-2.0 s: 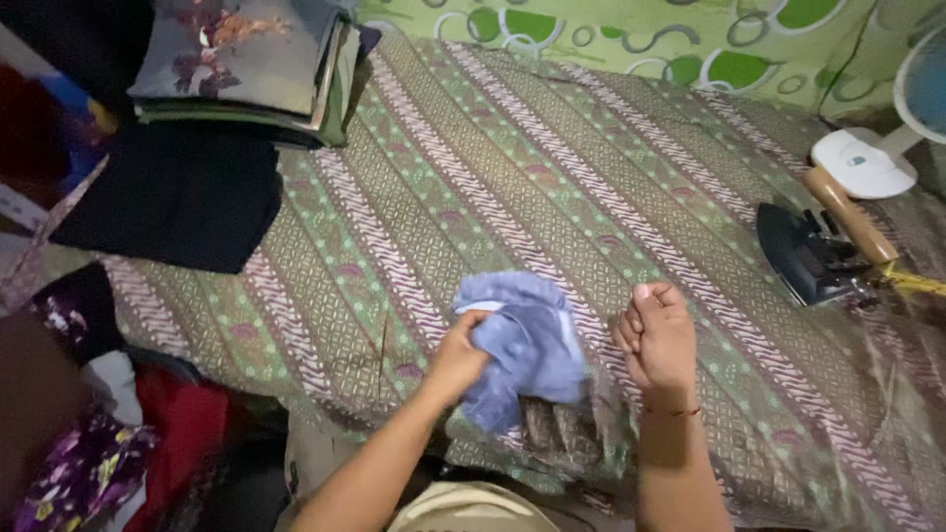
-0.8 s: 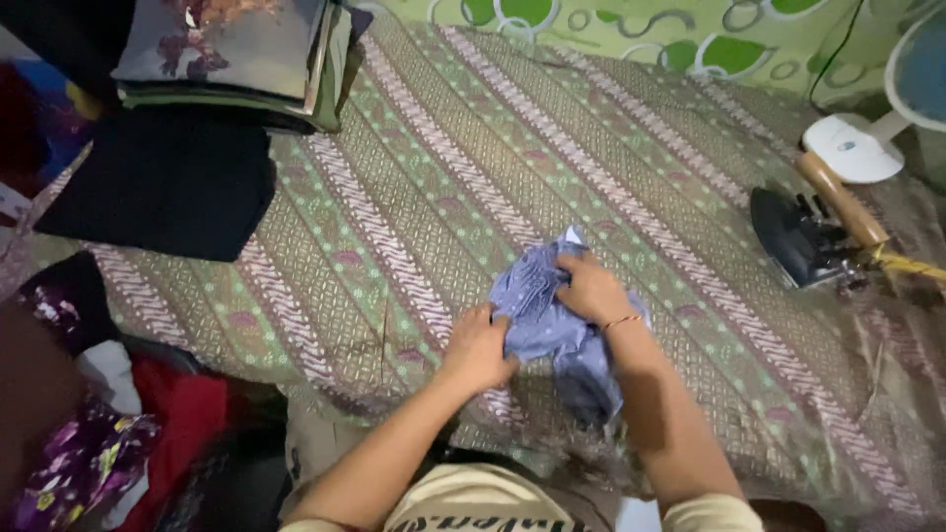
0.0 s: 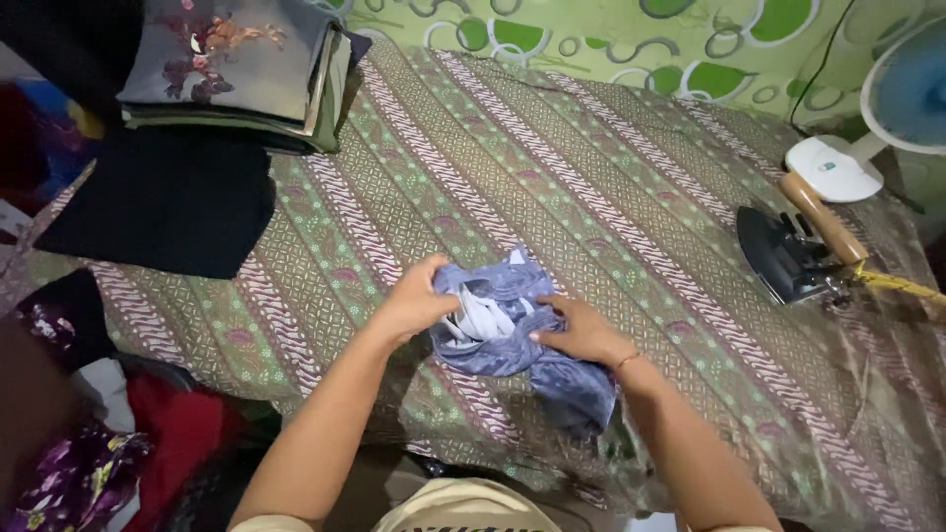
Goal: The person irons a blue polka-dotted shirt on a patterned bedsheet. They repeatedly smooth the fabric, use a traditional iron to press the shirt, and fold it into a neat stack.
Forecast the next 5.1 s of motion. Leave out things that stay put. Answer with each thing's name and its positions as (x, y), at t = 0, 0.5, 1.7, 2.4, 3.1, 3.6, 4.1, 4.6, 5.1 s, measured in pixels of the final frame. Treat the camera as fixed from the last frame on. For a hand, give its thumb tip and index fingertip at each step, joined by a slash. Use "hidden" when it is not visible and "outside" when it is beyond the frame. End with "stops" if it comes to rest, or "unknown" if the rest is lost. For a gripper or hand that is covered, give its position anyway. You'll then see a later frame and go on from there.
blue polka-dotted shorts: (517, 328) (514, 331) (513, 263) (516, 244) (534, 267) (536, 274) (512, 315) (566, 115) (536, 210)
left hand: (453, 308)/(454, 272) (460, 312)/(468, 296) (384, 140)/(395, 114) (387, 304)/(392, 286) (396, 322)/(392, 298) (394, 327)/(382, 292) (319, 226)/(308, 197) (375, 1)/outside (365, 217)/(357, 210)
right hand: (537, 339)/(538, 303) (526, 314)/(519, 295) (662, 233)/(666, 234) (659, 342)/(662, 318) (709, 359)/(710, 347) (723, 380)/(707, 365) (697, 357)/(671, 325) (786, 98)/(792, 93) (653, 332)/(648, 314)

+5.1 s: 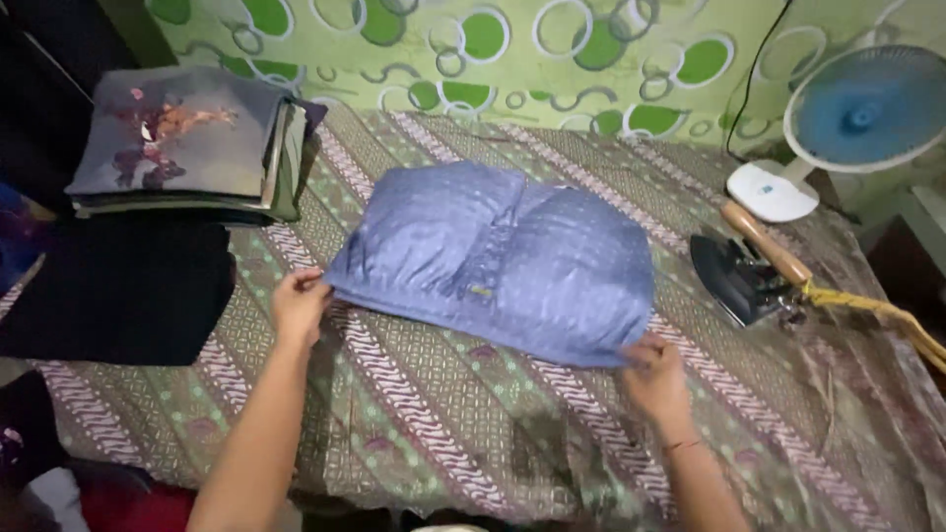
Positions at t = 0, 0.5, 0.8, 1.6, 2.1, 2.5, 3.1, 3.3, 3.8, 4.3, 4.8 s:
blue polka-dotted shorts: (500, 259) (463, 320) (456, 316) (482, 330) (480, 328) (482, 325) (464, 314) stops
black iron with wooden handle: (746, 270) (746, 270) (746, 270) (746, 270) (746, 270) (746, 270) (757, 179) (748, 228) (738, 331) (648, 328) (543, 271)
left hand: (328, 281)/(318, 274) (256, 330)/(238, 315) (421, 343)/(416, 323) (523, 259)/(521, 252) (515, 264)/(521, 246) (537, 258)/(527, 250) (543, 273)/(536, 246) (524, 384)/(526, 340) (511, 467)/(505, 422) (513, 471)/(523, 453) (504, 461)/(503, 448)
right hand: (629, 370)/(622, 352) (541, 482)/(538, 449) (638, 340)/(649, 327) (657, 356)/(656, 343) (677, 356)/(678, 342) (695, 370)/(690, 364) (756, 277)/(784, 248) (764, 254)/(773, 250) (778, 346)/(790, 337) (742, 353)/(743, 331) (577, 262)/(576, 249)

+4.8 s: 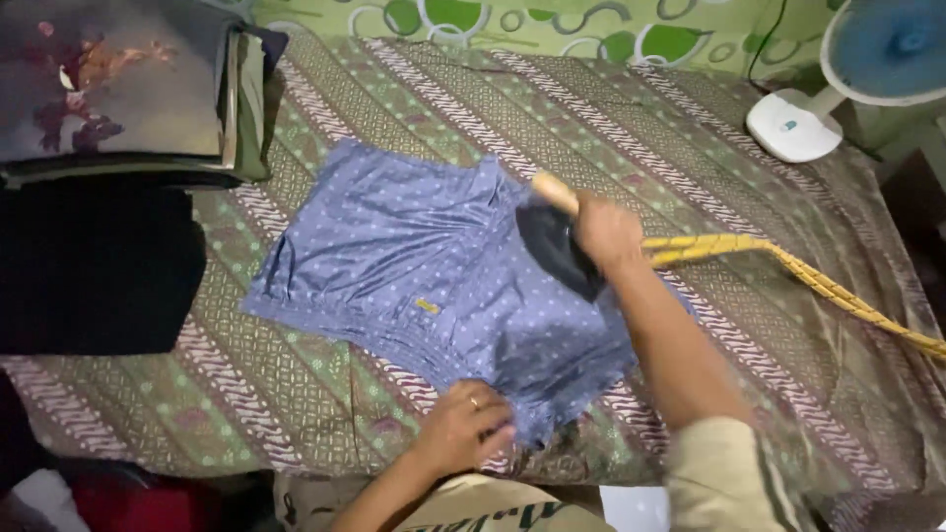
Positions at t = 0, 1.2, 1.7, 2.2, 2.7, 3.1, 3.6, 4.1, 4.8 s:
black iron with wooden handle: (568, 241) (546, 377) (638, 266) (528, 327) (547, 251) (558, 363) (649, 276) (527, 300) (688, 205)
left hand: (511, 428)/(509, 414) (389, 332)/(388, 323) (433, 348)/(418, 327) (416, 342)/(416, 333) (417, 344)/(416, 333) (414, 338)/(412, 329) (423, 344)/(411, 330) (411, 337)/(409, 329) (435, 349)/(418, 326)
right hand: (580, 212)/(578, 197) (565, 353)/(563, 364) (664, 243)/(665, 233) (549, 300)/(551, 302) (565, 218)/(571, 224) (574, 346)/(572, 350) (674, 260)/(676, 243) (544, 272)/(546, 274) (717, 169)/(725, 166)

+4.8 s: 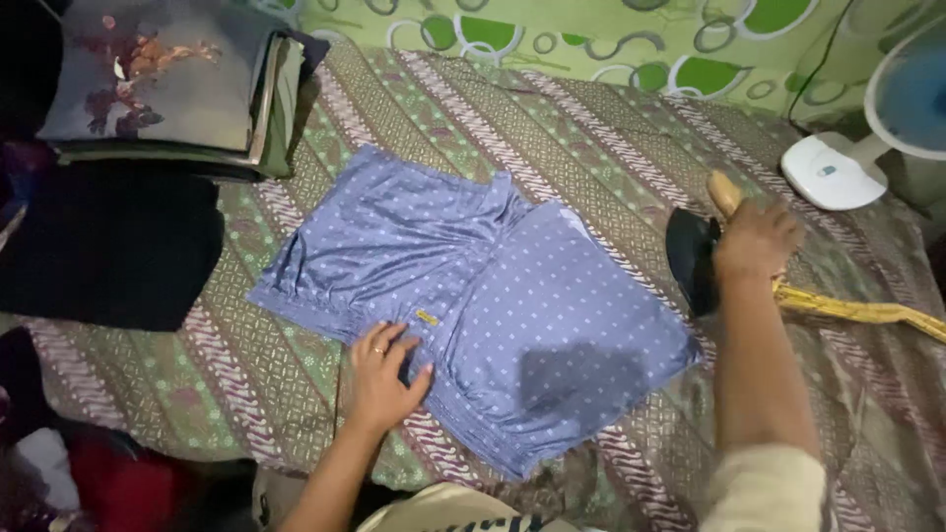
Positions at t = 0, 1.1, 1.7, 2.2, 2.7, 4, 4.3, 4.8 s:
blue polka-dotted shorts: (466, 288) (470, 331) (475, 337) (504, 344) (494, 345) (481, 330) (487, 325) (496, 344)
black iron with wooden handle: (709, 251) (740, 272) (740, 272) (740, 272) (740, 272) (740, 272) (740, 272) (734, 279)
left hand: (428, 367)/(414, 342) (418, 451)/(413, 452) (426, 494)/(442, 483) (366, 307)/(327, 285) (435, 221)/(410, 214) (438, 185)/(427, 185) (430, 193)/(424, 179) (358, 302)/(320, 294)
right hand: (745, 217)/(754, 215) (680, 389)/(677, 389) (583, 287)/(590, 286) (614, 301)/(615, 294) (597, 320)/(601, 308) (573, 290)/(576, 279) (597, 294)/(605, 287) (752, 260)/(769, 259)

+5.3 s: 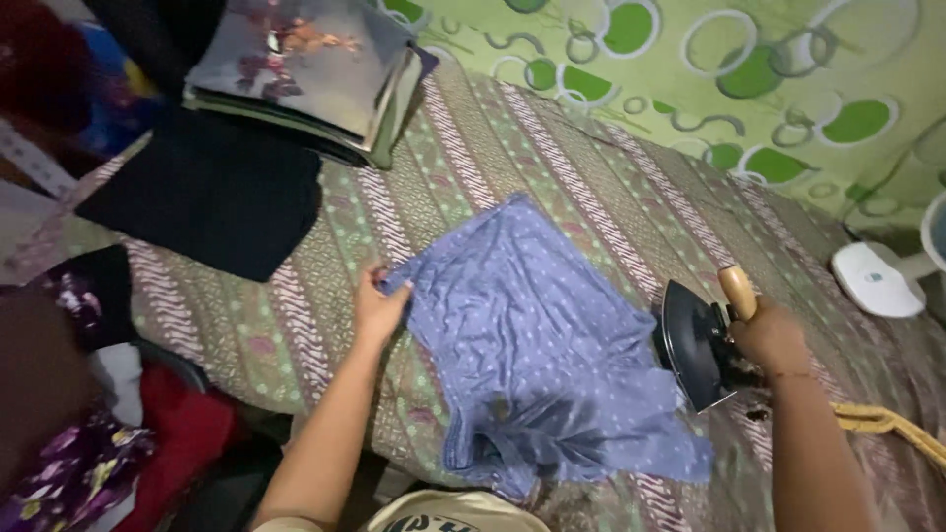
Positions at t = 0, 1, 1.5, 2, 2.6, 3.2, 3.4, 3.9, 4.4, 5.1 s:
blue polka-dotted shorts: (532, 352) (515, 340) (512, 337) (542, 350) (524, 329) (524, 347) (520, 348) (525, 345) (519, 342) (523, 328)
black iron with wooden handle: (708, 340) (530, 251) (519, 227) (456, 289) (555, 229) (478, 272) (491, 260) (494, 247) (589, 279) (529, 352)
left hand: (406, 287)/(384, 268) (392, 278)/(385, 262) (394, 276)/(387, 266) (390, 277)/(383, 268) (384, 274)/(379, 267) (381, 276)/(368, 267) (389, 281)/(375, 265) (394, 281)/(375, 264) stops
right hand: (738, 328)/(750, 318) (546, 219)/(547, 222) (540, 197)/(540, 201) (469, 264)/(468, 269) (576, 197)/(579, 198) (483, 260)/(476, 247) (497, 236)/(493, 234) (498, 216)/(498, 221) (610, 254)/(610, 249) (531, 339)/(519, 330)

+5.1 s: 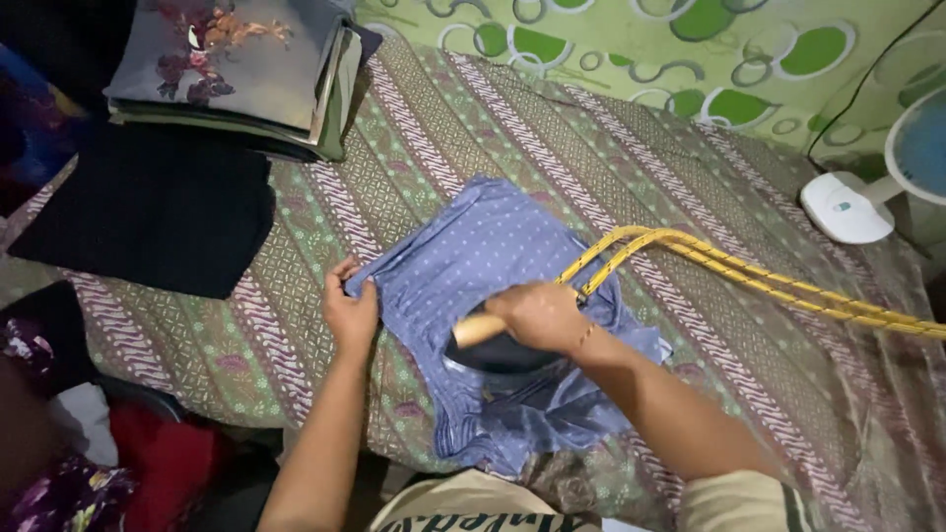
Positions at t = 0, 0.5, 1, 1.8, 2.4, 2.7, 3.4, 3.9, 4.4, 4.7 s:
blue polka-dotted shorts: (503, 310) (504, 335) (501, 328) (543, 329) (568, 345) (579, 310) (514, 288) (566, 291) (585, 335) (599, 346)
black iron with wooden handle: (506, 337) (497, 276) (507, 204) (755, 293) stops
left hand: (369, 285)/(351, 264) (375, 283)/(353, 267) (376, 281)/(355, 267) (460, 271)/(441, 246) (511, 349)/(501, 321) (434, 300)/(439, 279) (362, 189)/(362, 199) (582, 250)/(591, 239) (563, 322)/(567, 290) (564, 352)/(566, 314)
right hand: (510, 321)/(497, 313) (491, 264)/(487, 263) (510, 184)/(506, 188) (622, 234)/(632, 210) (572, 227)/(585, 217) (723, 191)/(732, 187) (661, 203)/(660, 206) (587, 219)/(589, 200) (651, 301)/(643, 278) (681, 319)/(671, 304)

